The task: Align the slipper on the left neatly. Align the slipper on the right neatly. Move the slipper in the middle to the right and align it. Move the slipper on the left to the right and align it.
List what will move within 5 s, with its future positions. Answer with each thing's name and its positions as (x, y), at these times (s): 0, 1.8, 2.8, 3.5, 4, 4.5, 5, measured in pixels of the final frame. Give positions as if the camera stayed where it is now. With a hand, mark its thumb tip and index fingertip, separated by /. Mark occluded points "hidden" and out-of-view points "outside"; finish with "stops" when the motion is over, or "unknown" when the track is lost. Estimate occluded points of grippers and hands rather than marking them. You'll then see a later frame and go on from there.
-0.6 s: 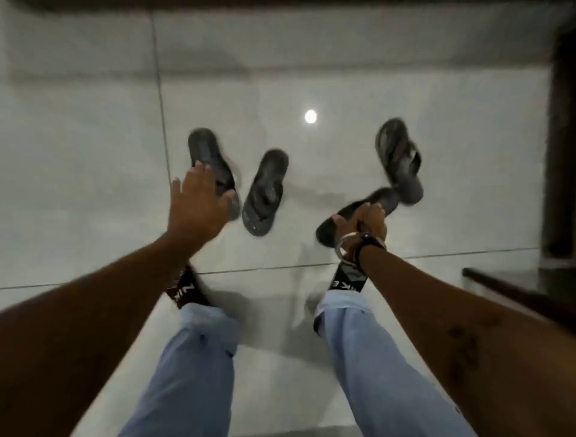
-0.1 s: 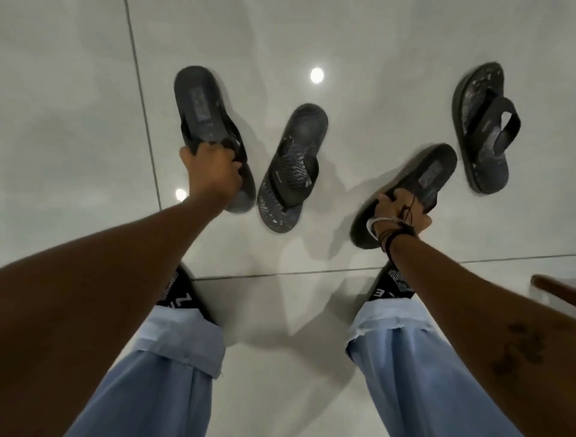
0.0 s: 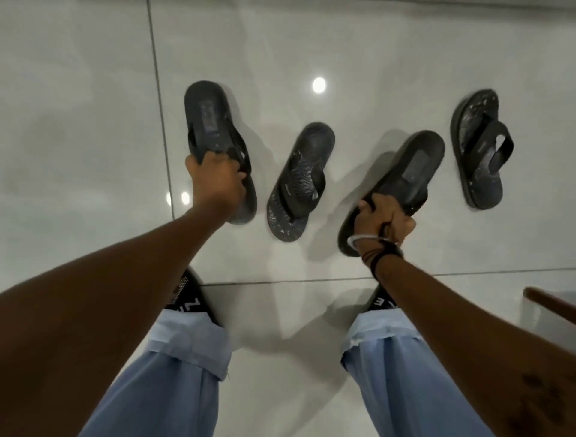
black flip-flop with grey heel label: (220, 151) (213, 157) (159, 154) (110, 89) (119, 76) (132, 80) (132, 80)
black flip-flop with grey heel label: (393, 192) (260, 157) (229, 156) (178, 93) (190, 84) stops
black flip-flop with worn patterned sole: (301, 182) (324, 184) (348, 191) (348, 191) (348, 191) (347, 193) (385, 141)
black flip-flop with worn patterned sole: (481, 149) (414, 178) (395, 187) (395, 187) (395, 187) (394, 188) (431, 137)
left hand: (238, 170)/(236, 175) (340, 189)/(337, 199) (212, 152)/(196, 163) (145, 88)/(140, 91) (151, 80)/(149, 86) (304, 143)/(287, 116) (311, 163)/(292, 125)
right hand: (368, 206)/(371, 201) (425, 197)/(417, 197) (285, 176)/(294, 134) (294, 170)/(295, 130) (296, 171)/(297, 133) (365, 178)/(386, 180) (413, 139)/(422, 134)

